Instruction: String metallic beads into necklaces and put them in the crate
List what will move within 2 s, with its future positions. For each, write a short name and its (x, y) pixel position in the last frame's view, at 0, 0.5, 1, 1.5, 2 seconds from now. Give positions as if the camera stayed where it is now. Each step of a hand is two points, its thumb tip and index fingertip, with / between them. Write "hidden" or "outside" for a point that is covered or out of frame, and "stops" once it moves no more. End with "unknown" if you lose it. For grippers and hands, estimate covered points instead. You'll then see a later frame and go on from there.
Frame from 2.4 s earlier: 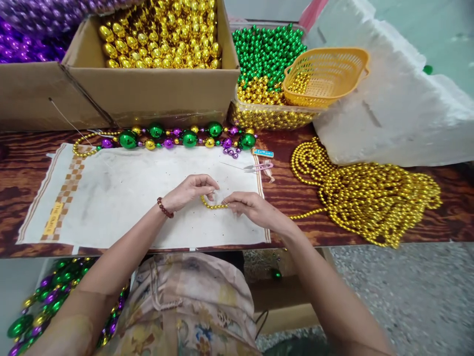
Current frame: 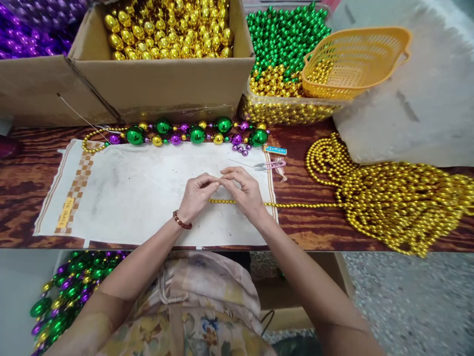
long gold bead strand: (224, 202) (218, 203) (221, 203) (228, 203) (254, 207)
left hand: (220, 183)/(221, 186) (222, 179)/(222, 185) (224, 180)/(223, 186) (220, 182)/(219, 186) (198, 161)/(198, 163)
right hand: (223, 180)/(220, 183) (226, 175)/(223, 180) (237, 169)/(237, 173) (236, 165)/(236, 170) (205, 183)/(200, 182)

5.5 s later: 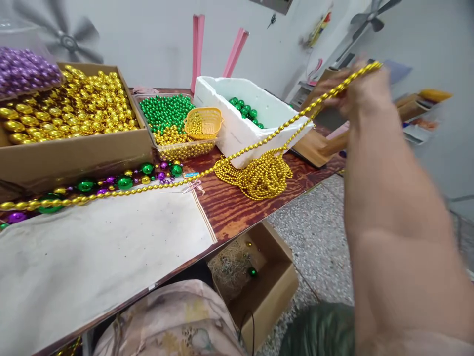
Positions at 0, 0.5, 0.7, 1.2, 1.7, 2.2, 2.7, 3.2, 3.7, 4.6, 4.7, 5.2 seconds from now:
long gold bead strand: hidden hidden (150, 235) (103, 252) (93, 292) (93, 312) (114, 303) (126, 296) (126, 296) (126, 298) (125, 298) (121, 300)

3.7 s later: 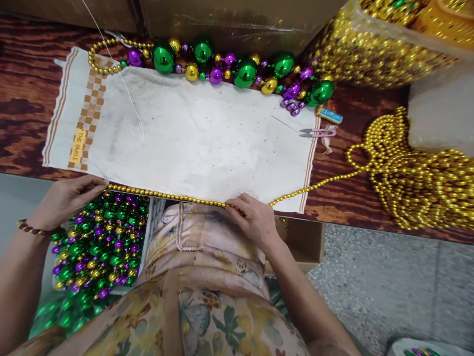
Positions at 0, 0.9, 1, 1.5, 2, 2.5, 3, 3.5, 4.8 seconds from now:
long gold bead strand: (204, 202) (202, 198) (202, 197) (192, 194) (157, 189) (183, 191) (203, 198) (211, 200) (247, 180)
left hand: (104, 187)/(105, 187) (104, 189)/(104, 188) (104, 189)/(104, 188) (106, 187)/(108, 188) (106, 184)/(108, 188) (105, 187)/(106, 189) (105, 188)/(102, 188) (103, 188)/(100, 189) (102, 163)/(101, 163)
right hand: (229, 205)/(225, 204) (225, 206)/(223, 207) (225, 205)/(223, 206) (226, 205)/(224, 205) (224, 204)/(223, 205) (224, 205)/(222, 205) (225, 205)/(223, 205) (226, 206)/(224, 203) (247, 189)/(243, 186)

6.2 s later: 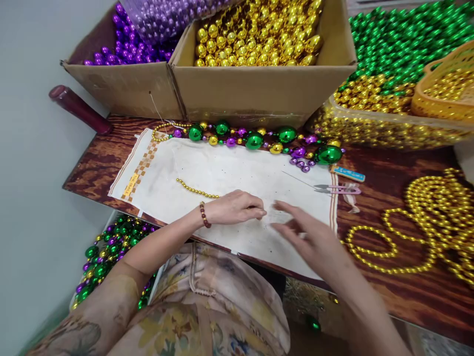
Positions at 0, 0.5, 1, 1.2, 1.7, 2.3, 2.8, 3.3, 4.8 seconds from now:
short gold bead strand: (197, 191) (149, 143) (160, 151) (175, 157) (182, 154) (186, 156) (191, 162) stops
thin white thread: (267, 213) (255, 197) (198, 192) (212, 196) (210, 202) (219, 200) stops
left hand: (263, 213)/(257, 221) (191, 187)/(187, 192) (199, 189)/(198, 197) (216, 193)/(215, 201) (197, 193)/(200, 190) (205, 183)/(212, 182) (198, 184)/(206, 181) (199, 181)/(207, 179) (189, 171)/(196, 168)

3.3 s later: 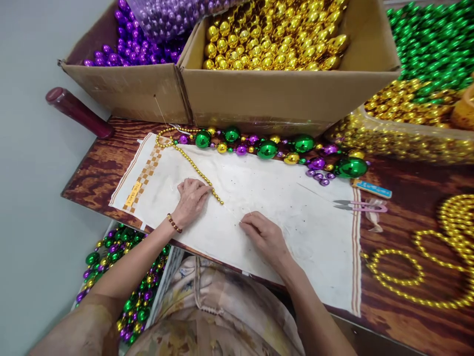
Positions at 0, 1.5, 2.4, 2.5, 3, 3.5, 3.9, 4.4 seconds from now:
short gold bead strand: (199, 172) (198, 172) (195, 167) (194, 168) (205, 182) stops
left hand: (206, 193)/(215, 190) (195, 181)/(203, 177) (185, 168)/(193, 163) (187, 168)/(194, 164) (192, 176)/(199, 174) (177, 161)/(184, 155) (179, 160)/(185, 155) (187, 169)/(194, 166)

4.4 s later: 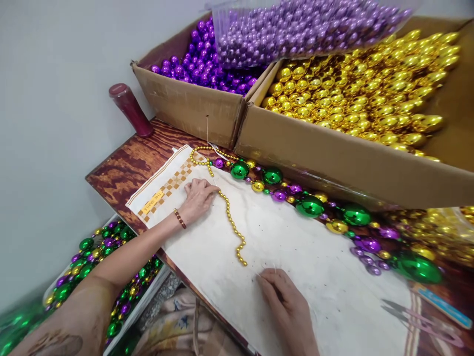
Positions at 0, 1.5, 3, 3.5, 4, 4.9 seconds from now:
short gold bead strand: (230, 217) (227, 214) (160, 145) (171, 156) (201, 187) (201, 187)
thin white thread: (253, 272) (266, 273) (315, 267) outside (348, 280) (250, 216)
left hand: (214, 194)/(222, 192) (273, 269)/(280, 267) (150, 177)/(150, 180) unknown

